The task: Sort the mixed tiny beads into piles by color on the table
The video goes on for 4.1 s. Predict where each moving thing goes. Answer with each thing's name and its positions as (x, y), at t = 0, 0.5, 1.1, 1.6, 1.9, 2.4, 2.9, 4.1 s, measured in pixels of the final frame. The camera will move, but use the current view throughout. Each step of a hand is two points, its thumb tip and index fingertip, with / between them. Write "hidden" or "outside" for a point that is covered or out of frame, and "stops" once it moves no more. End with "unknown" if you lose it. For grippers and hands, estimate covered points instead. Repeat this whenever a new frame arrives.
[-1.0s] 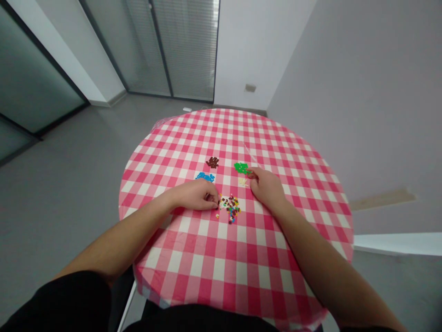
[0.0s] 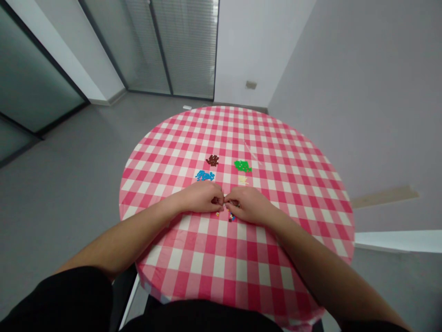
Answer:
left hand: (221, 208)/(219, 210) (221, 208)/(221, 212) (215, 201)/(219, 204) stops
right hand: (230, 205)/(224, 208) (233, 205)/(229, 208) (233, 208)/(226, 212) (229, 212)/(229, 217) (233, 213)/(227, 216) (229, 212)/(228, 217) (240, 195)/(238, 194) (256, 175)/(254, 174)

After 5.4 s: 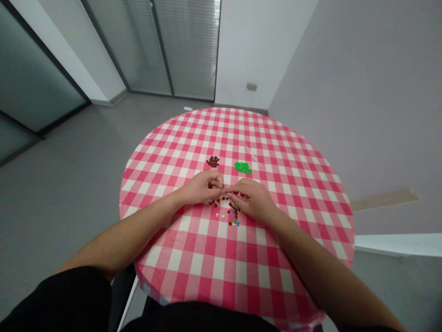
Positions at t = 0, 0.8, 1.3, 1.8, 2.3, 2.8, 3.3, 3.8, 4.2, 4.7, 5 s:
left hand: (226, 194)/(219, 190) (221, 193)/(220, 189) (219, 194)/(220, 192) (219, 193)/(219, 192) (220, 194)/(225, 195) (222, 196)/(226, 199) (222, 195)/(226, 199) (222, 196)/(226, 200) (221, 196)/(226, 199) (220, 195)/(226, 198) (222, 207)/(226, 208)
right hand: (230, 194)/(224, 193) (254, 177)/(251, 177) (255, 176)/(251, 174) (253, 179)/(251, 177) (252, 179)/(247, 177) (244, 217)/(234, 224) (240, 221)/(230, 226) (240, 222)/(237, 226) (241, 213)/(234, 219) (239, 216)/(230, 222) (243, 210)/(236, 213)

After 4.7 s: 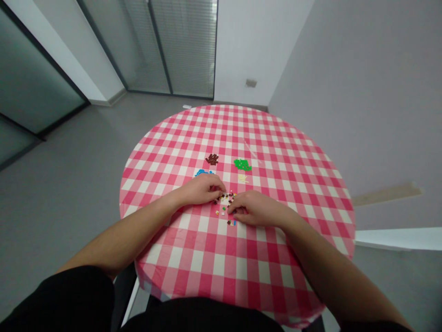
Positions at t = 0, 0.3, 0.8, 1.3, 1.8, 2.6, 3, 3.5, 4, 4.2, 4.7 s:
tiny green bead: (224, 209) (225, 208) (226, 208) (229, 203) (229, 189) (254, 175) (254, 175) (250, 173) (248, 172) hidden hidden
left hand: (220, 192)/(225, 195) (222, 205)/(226, 205) (223, 209)/(226, 210) (228, 205)/(228, 207) (230, 191)/(225, 190) (223, 187)/(220, 184) (222, 187)/(220, 184) (222, 187)/(219, 184) (228, 192)/(231, 190) (230, 199)/(235, 199) (229, 200)/(233, 201)
right hand: (238, 213)/(230, 219) (243, 207)/(236, 210) (242, 203)/(235, 207) (242, 199)/(237, 201) (232, 190)/(228, 189) (255, 175)/(253, 174) (256, 177)/(253, 177) (254, 176)/(250, 174) (252, 176)/(247, 173) (252, 176)/(247, 173) (238, 203)/(237, 206)

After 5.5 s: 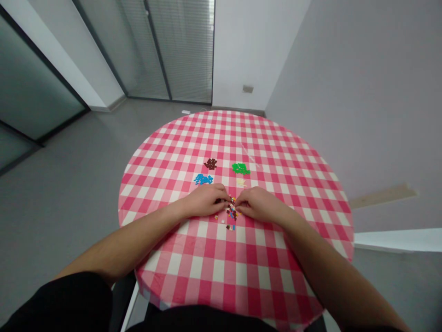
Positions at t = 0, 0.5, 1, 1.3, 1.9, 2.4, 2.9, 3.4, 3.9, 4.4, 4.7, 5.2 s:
tiny green bead: hidden hidden (229, 195) (229, 196) (229, 195) (229, 192) (246, 175) (251, 175) hidden hidden hidden hidden
left hand: (228, 204)/(231, 205) (225, 198)/(230, 201) (228, 197)/(229, 198) (229, 196)/(228, 199) (228, 195)/(229, 198) (228, 191)/(227, 196) (227, 190)/(229, 196) (227, 190)/(229, 196) (226, 190)/(228, 195) (218, 191)/(226, 191) stops
right hand: (238, 207)/(235, 211) (240, 188)/(238, 192) (232, 197)/(230, 197) (229, 198)/(234, 198) (228, 197)/(234, 194) (230, 193)/(230, 193) (247, 179)/(248, 178) (254, 178)/(251, 174) (253, 181)/(246, 173) (235, 196)/(231, 199) (236, 201)/(231, 204) (233, 202)/(231, 205)

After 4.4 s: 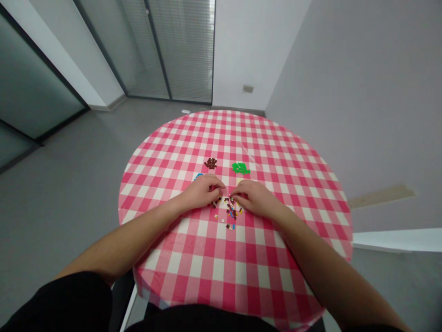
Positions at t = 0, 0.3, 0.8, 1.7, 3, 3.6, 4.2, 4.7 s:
right hand: (235, 196)/(231, 199) (236, 200)/(231, 203) (233, 201)/(231, 205) (252, 178)/(248, 176) stops

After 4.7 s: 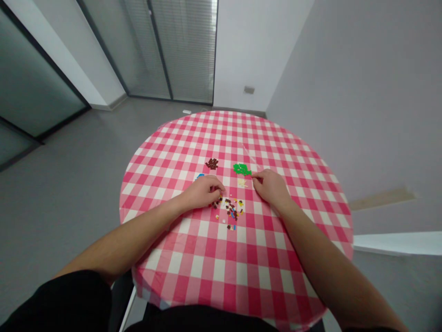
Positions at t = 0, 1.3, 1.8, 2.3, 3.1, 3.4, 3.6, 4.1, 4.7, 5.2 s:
right hand: (255, 178)/(251, 177) (246, 204)/(241, 210) (246, 197)/(242, 195) (243, 193)/(244, 181) (244, 189)/(242, 186) (251, 180)/(247, 178) (255, 179)/(251, 178) (255, 180)/(252, 177) stops

